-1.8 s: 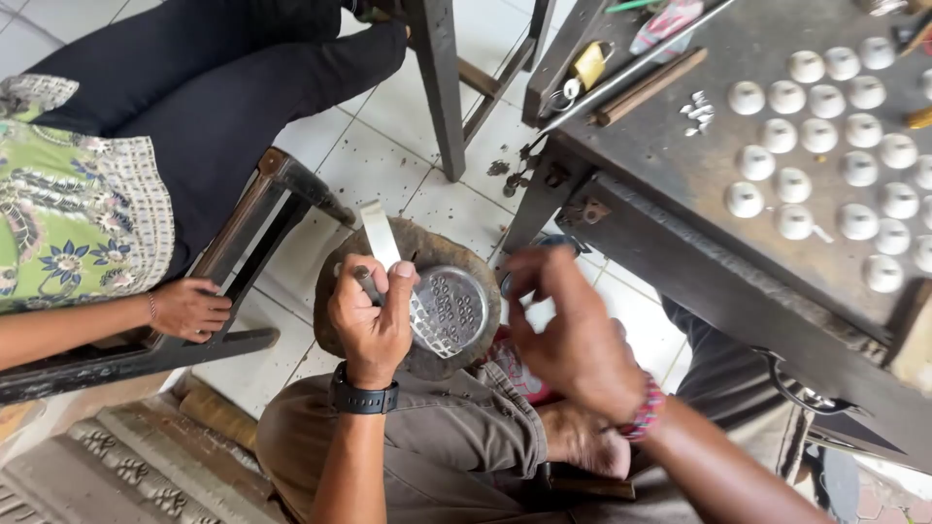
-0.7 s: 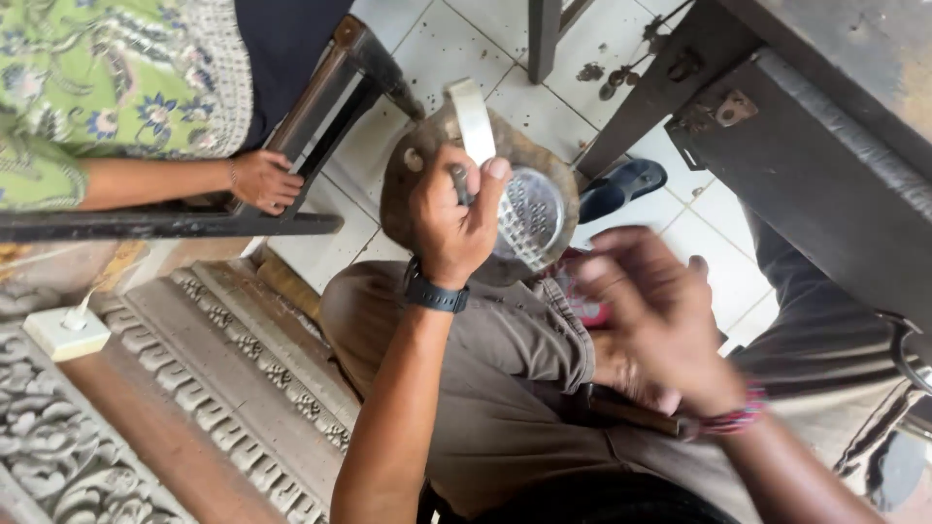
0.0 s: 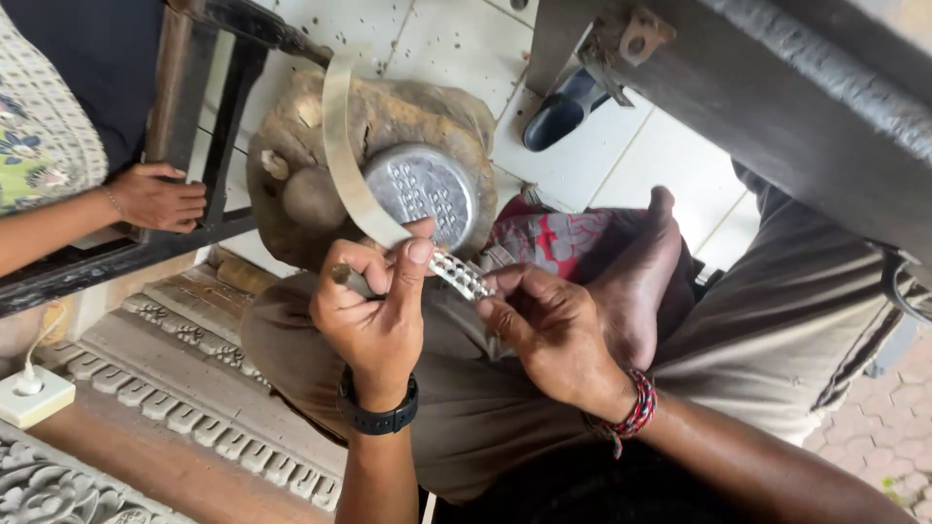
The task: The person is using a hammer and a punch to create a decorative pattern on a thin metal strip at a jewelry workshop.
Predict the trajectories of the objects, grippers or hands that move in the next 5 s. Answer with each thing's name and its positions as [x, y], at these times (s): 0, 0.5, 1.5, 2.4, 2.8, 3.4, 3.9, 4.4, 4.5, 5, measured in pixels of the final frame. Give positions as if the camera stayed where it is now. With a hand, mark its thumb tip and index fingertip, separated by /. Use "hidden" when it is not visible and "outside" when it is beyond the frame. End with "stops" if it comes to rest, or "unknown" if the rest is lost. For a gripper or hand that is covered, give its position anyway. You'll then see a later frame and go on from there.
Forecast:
perforated silver metal strip: [367, 211] [383, 210] [421, 211] [366, 187] [395, 175] [398, 203] [392, 219] [390, 212] stops
steel punch: [351, 278] [331, 274] [338, 257] [283, 120] [340, 102] [211, 256] [313, 269] [322, 248] [316, 243] [350, 213]
left hand: [417, 241]/[389, 297] [419, 242]/[374, 288] [401, 238]/[367, 271] [336, 148]/[292, 163] [376, 139]/[340, 134] [205, 266]/[238, 226] [284, 267]/[309, 244] [317, 266]/[321, 222] [329, 257]/[327, 221] [367, 221]/[344, 199]
right hand: [479, 303]/[479, 296] [479, 309]/[476, 306] [473, 288]/[479, 273] [437, 295]/[422, 272] [533, 276]/[458, 255] [458, 287]/[432, 284] [465, 298]/[425, 291] stops

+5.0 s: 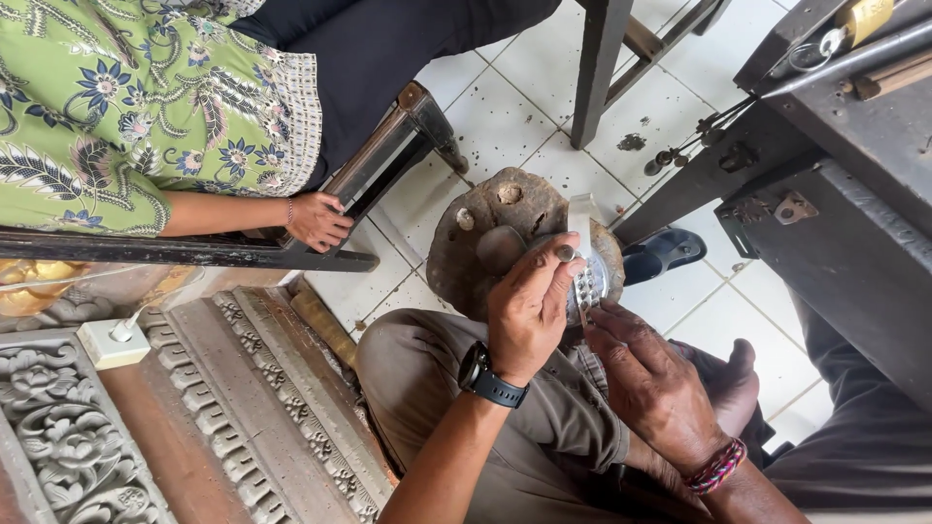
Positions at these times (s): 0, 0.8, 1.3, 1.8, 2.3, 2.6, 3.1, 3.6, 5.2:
steel punch: [568, 253] [570, 244] [569, 245] [569, 250] [574, 259] [536, 276] [534, 275] [533, 278] [562, 246]
left hand: [572, 264]/[574, 242] [577, 262]/[575, 237] [576, 262]/[574, 237] [576, 263]/[577, 241] [579, 268]/[581, 246] [544, 285]/[554, 274] [531, 282]/[538, 267] [532, 283]/[540, 271] [578, 266]/[549, 233]
right hand: [619, 347]/[589, 328] [602, 345]/[590, 329] [603, 345]/[590, 329] [603, 346]/[589, 329] [603, 346]/[591, 330] [602, 344]/[587, 330] [597, 339]/[585, 318] [709, 313]/[607, 310] [613, 349]/[588, 324]

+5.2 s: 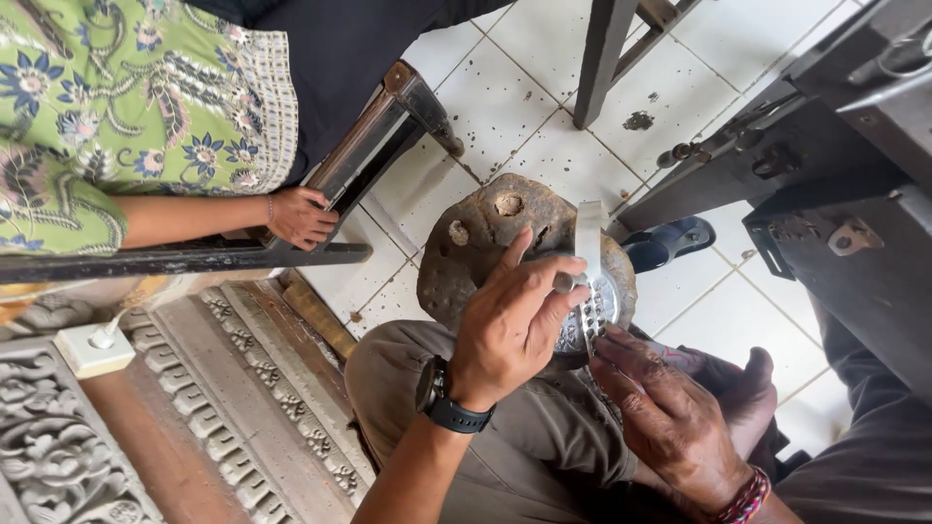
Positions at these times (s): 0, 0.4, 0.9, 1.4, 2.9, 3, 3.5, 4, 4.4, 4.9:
perforated silver metal strip: [588, 282] [598, 285] [600, 283] [595, 285] [593, 315] stops
steel punch: [569, 282] [590, 275] [585, 267] [586, 279] [574, 241] [575, 244] [567, 235] [559, 228] [558, 218] [561, 214]
ball-peen hammer: hidden hidden hidden hidden hidden hidden hidden [700, 388] [675, 332] [612, 325]
left hand: [587, 301]/[555, 273] [598, 288]/[594, 268] [593, 277]/[592, 255] [598, 294]/[597, 269] [592, 280]/[563, 252] [594, 282]/[562, 254] [592, 282]/[554, 253] [592, 284]/[550, 248] stops
right hand: [624, 389]/[596, 360] [635, 398]/[605, 365] [646, 404]/[613, 368] [635, 404]/[604, 373] [623, 467]/[626, 442] [637, 514]/[629, 501] outside/[654, 515] [719, 439]/[727, 444] [679, 383]/[695, 350] [637, 368]/[658, 372]

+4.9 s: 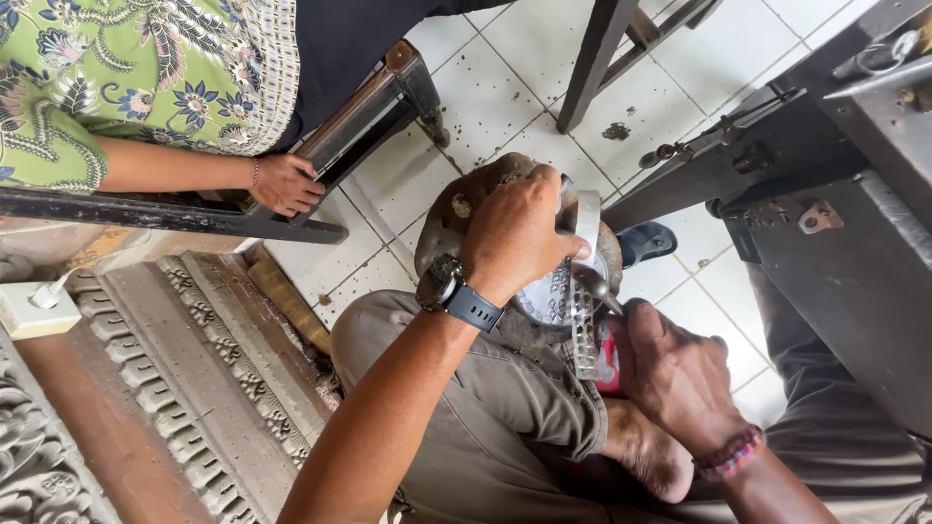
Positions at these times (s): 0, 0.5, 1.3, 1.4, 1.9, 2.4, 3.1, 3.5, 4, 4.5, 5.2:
perforated silver metal strip: [582, 284] [585, 290] [591, 290] [591, 288] [588, 281] [586, 294] [588, 280] [607, 292] [612, 294] [614, 293] [608, 286]
steel punch: [562, 189] [561, 195] [569, 211] [566, 216] [561, 211] [563, 221] [521, 251] [544, 257] [554, 259] [563, 251] [596, 264]
ball-peen hammer: [601, 294] [604, 309] [653, 293] [649, 298] [654, 285] [638, 277] [651, 267] [666, 280] [706, 332] [708, 356] [721, 374]
left hand: [587, 256]/[550, 216] [588, 256]/[553, 216] [589, 254]/[559, 232] [586, 259]/[555, 236] [583, 247]/[557, 220] [585, 252]/[559, 237] [508, 238]/[540, 222] [524, 246]/[553, 241] [556, 246]/[557, 233] [558, 251]/[570, 227] [607, 272]/[610, 254]
right hand: [623, 333]/[640, 338] [626, 340]/[643, 337] [604, 320]/[633, 317] [603, 321]/[632, 310] [599, 314]/[629, 288] [596, 307]/[621, 326] [612, 287]/[612, 319] [633, 302]/[627, 312] [670, 351]/[657, 377] [673, 381]/[661, 392] [686, 395]/[677, 402]

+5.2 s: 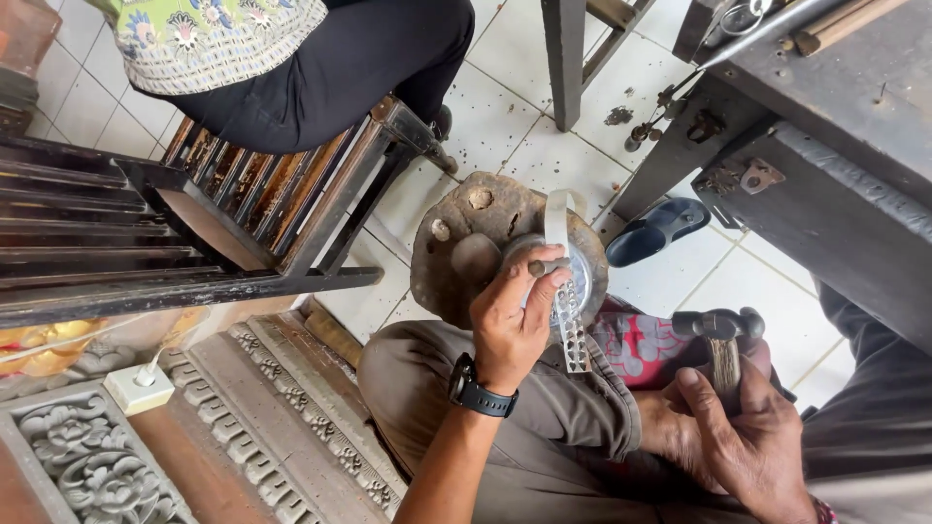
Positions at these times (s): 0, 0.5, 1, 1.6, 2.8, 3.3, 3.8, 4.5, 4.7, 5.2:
perforated silver metal strip: [564, 285] [565, 281] [565, 280] [569, 282] [553, 307] [560, 319] [564, 343] [569, 290] [573, 284] [572, 282]
steel punch: [548, 266] [548, 266] [551, 267] [563, 267] [563, 272] [573, 264] [577, 270] [569, 264] [555, 255] [553, 262]
ball-peen hammer: [722, 349] [719, 349] [719, 348] [784, 340] hidden hidden hidden [633, 249] stops
left hand: [560, 272]/[558, 255] [565, 271]/[555, 260] [568, 272]/[556, 258] [578, 269]/[570, 252] [568, 279]/[548, 251] [566, 277]/[575, 268] [567, 276]/[579, 259] [579, 271]/[575, 266] [573, 261]/[569, 251] [570, 266]/[566, 252]
right hand: [689, 376]/[683, 385] [688, 377]/[680, 381] [688, 377]/[683, 375] [772, 385]/[840, 343] outside [882, 313]/[869, 272] [737, 345]/[763, 351] [575, 299]/[609, 315] stops

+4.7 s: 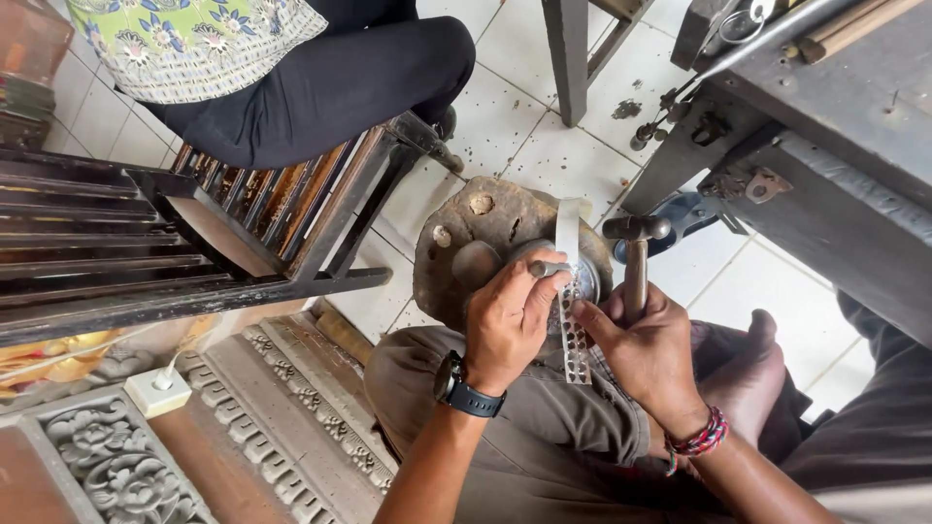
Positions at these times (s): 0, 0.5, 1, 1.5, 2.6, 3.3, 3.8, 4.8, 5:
perforated silver metal strip: [569, 294] [569, 292] [569, 291] [570, 291] [559, 304] [561, 304] [556, 326] [557, 328] [555, 337]
steel punch: [549, 268] [547, 275] [548, 279] [552, 283] [547, 284] [552, 290] [559, 288] [567, 282] [560, 291]
ball-peen hammer: [636, 255] [632, 255] [632, 255] [632, 255] [771, 314] [728, 325] hidden hidden [697, 301]
left hand: [567, 274]/[563, 264] [565, 279]/[560, 265] [569, 281]/[562, 268] [573, 280]/[567, 270] [561, 294]/[547, 292] [569, 294]/[560, 279] [563, 298]/[555, 276] [562, 291]/[559, 265] [568, 298]/[562, 278]
right hand: [572, 306]/[609, 320] [574, 306]/[611, 319] [575, 304]/[609, 318] [575, 305]/[608, 318] [772, 369]/[795, 318] [735, 379]/[770, 330] outside [649, 372]/[632, 304] [674, 353]/[709, 311]

